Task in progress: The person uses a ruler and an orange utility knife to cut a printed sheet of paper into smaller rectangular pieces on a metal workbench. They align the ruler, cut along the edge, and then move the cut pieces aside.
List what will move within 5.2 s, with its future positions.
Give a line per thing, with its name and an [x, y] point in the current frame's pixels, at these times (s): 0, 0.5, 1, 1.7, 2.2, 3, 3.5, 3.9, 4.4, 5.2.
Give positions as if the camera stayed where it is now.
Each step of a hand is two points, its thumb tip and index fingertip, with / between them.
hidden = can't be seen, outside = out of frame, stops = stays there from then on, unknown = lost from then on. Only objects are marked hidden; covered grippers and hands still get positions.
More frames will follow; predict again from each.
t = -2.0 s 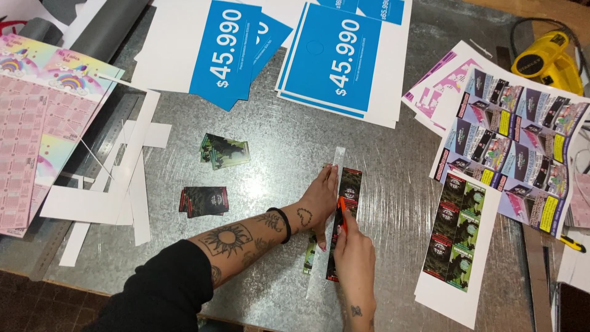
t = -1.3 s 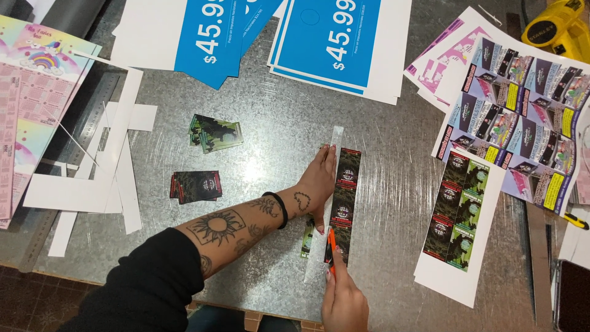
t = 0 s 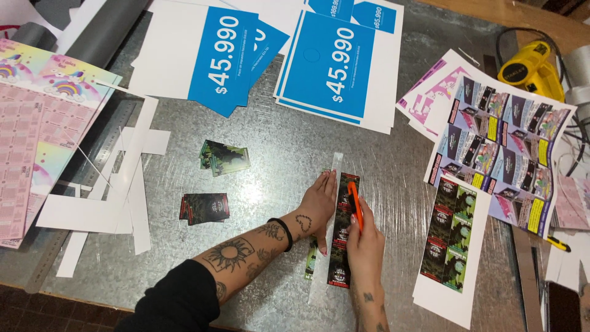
orange utility knife: [356, 205] [348, 188] [345, 195] [338, 269] [342, 325] [350, 321] [415, 308] outside [399, 328] [372, 286]
metal ruler: [327, 229] [325, 229] [325, 228] [329, 227] [331, 227] [291, 221] [291, 223] [291, 223] [291, 223] [279, 254]
green printed card: [311, 263] [311, 263] [311, 263] [311, 263] [311, 263] [311, 263] [321, 261] [371, 263] [375, 264] [360, 247]
green printed card: hidden hidden hidden hidden hidden [327, 222] [326, 222] [346, 228] [338, 248] [324, 240]
green printed card: hidden hidden hidden hidden hidden [332, 188] [332, 188] [324, 197] [303, 234] [294, 233]
left hand: [320, 256]/[336, 184] [320, 255]/[337, 185] [320, 241]/[336, 183] [320, 254]/[338, 184] [322, 256]/[339, 182] [292, 236]/[305, 205] [313, 257]/[333, 231] [373, 276]/[375, 231] outside/[292, 263] [261, 327]/[274, 299]
right hand: [358, 223]/[361, 199] [349, 202]/[352, 184] [343, 210]/[344, 191] [339, 291]/[342, 265] outside/[352, 318] outside/[357, 311] [415, 319]/[421, 301] outside [384, 324]/[383, 298] [363, 283]/[360, 256]

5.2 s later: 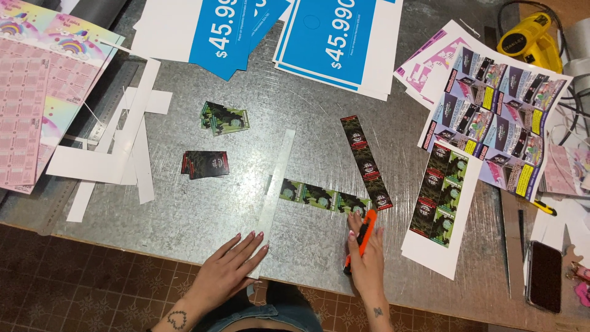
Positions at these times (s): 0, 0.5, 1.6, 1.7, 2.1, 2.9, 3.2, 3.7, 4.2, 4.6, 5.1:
orange utility knife: [361, 240] [336, 222] [336, 217] [337, 215] [338, 215] [339, 214] [338, 246] [309, 266] [304, 260] stops
metal ruler: [273, 202] [300, 186] [310, 177] [310, 177] [307, 178] [307, 176] stops
green printed card: [351, 205] [324, 192] [328, 182] stops
green printed card: [317, 196] [285, 189] [291, 175] [291, 175] hidden hidden hidden hidden hidden hidden hidden
green printed card: [289, 190] [252, 186] [258, 169] [258, 169] [252, 170] stops
left hand: [256, 275]/[269, 247] [270, 247]/[307, 233] [301, 251]/[314, 226] [305, 245]/[312, 211] [311, 195]/[314, 161] stops
right hand: [353, 235]/[351, 214] [329, 220]/[325, 199] [328, 214]/[328, 191] [328, 212]/[328, 189] [330, 209]/[329, 187] [331, 210]/[329, 189] [333, 245]/[314, 220] [296, 268]/[289, 239] stops

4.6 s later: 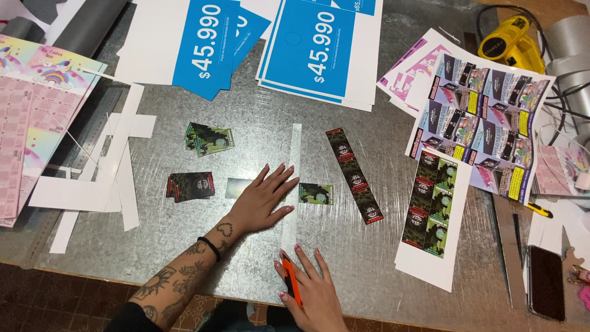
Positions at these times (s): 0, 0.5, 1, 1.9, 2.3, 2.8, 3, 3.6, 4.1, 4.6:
orange utility knife: [291, 280] [292, 278] [291, 277] [292, 280] [343, 248] [314, 203] [307, 201] [303, 200] [302, 204] [301, 236]
left hand: [294, 207]/[299, 176] [293, 207]/[298, 177] [295, 207]/[298, 177] [296, 198]/[298, 168] [298, 202]/[306, 159] [294, 191]/[301, 161] [296, 192]/[302, 152] [294, 196]/[301, 149] [296, 196]/[304, 148] [298, 199]/[303, 148]
right hand: [279, 289]/[273, 259] [279, 289]/[273, 259] [280, 289]/[274, 258] [282, 290]/[275, 258] [326, 251]/[317, 244] [313, 217]/[316, 197] [307, 216]/[310, 194] [303, 216]/[304, 193] [304, 219]/[307, 196] [301, 248]/[305, 222]

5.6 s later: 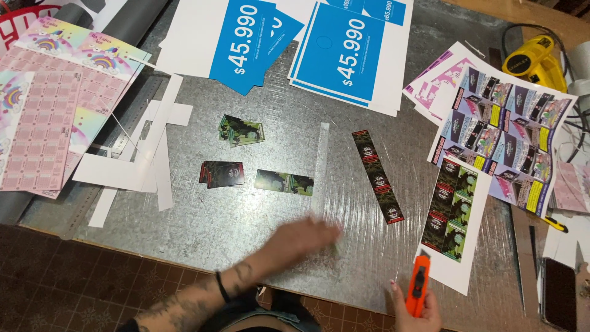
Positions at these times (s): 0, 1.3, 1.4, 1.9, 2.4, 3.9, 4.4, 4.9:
orange utility knife: [418, 285] [316, 276] [309, 273] [298, 278] stops
green printed card: [334, 242] [248, 134] stops
green printed card: [300, 184] [332, 187] [342, 186] [346, 187] [345, 191] stops
green printed card: [270, 181] [296, 184] [305, 184] [307, 183] [308, 186] hidden hidden hidden
left hand: [320, 239]/[338, 230] [283, 215]/[282, 184] [293, 216]/[296, 185] [304, 213]/[303, 183] [306, 203]/[310, 175] [319, 200]/[324, 171] stops
right hand: [394, 282]/[410, 296] [316, 280]/[318, 251] [309, 280]/[310, 250] [295, 285]/[296, 252] [295, 284]/[300, 248] [301, 282]/[300, 248] stops

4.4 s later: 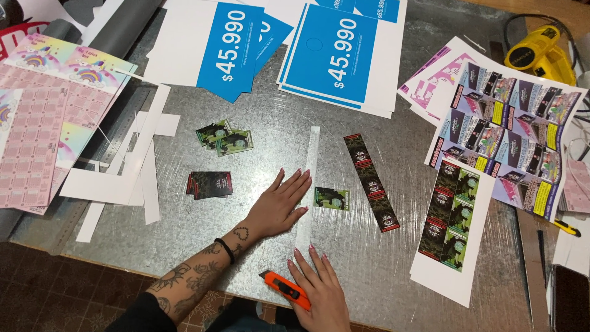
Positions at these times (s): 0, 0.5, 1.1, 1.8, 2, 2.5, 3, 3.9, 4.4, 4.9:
left hand: [307, 209]/[313, 179] [308, 210]/[313, 181] [308, 210]/[313, 181] [307, 210]/[313, 181] [307, 210]/[313, 181] [307, 210]/[312, 181] [307, 210]/[312, 181] [307, 209]/[313, 181] [308, 204]/[312, 181] [312, 199]/[321, 163]

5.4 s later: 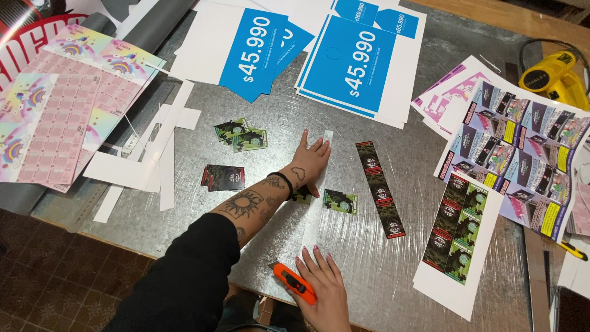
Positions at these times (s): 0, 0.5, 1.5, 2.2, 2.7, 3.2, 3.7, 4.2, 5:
orange utility knife: [294, 282] [340, 213] [325, 209] [322, 235] [343, 251] [355, 247] [368, 226] [399, 259] [393, 214]
green printed card: [302, 195] [302, 195] [302, 195] [302, 195] [295, 216] [325, 201] [293, 168] [262, 136] [253, 138]
left hand: [316, 201]/[330, 149] [312, 206]/[329, 149] [317, 206]/[328, 149] [316, 206]/[327, 149] [293, 273]/[296, 207] [294, 214]/[328, 198] [335, 213]/[352, 189] [251, 139]/[273, 123] [344, 211]/[354, 199]
right hand: [289, 289]/[295, 258] [340, 231]/[345, 215] [324, 226]/[329, 206] [323, 257]/[329, 233] [342, 273]/[352, 253] [358, 264]/[364, 245] [373, 246]/[378, 227] [391, 271]/[400, 257] [395, 220]/[395, 210]

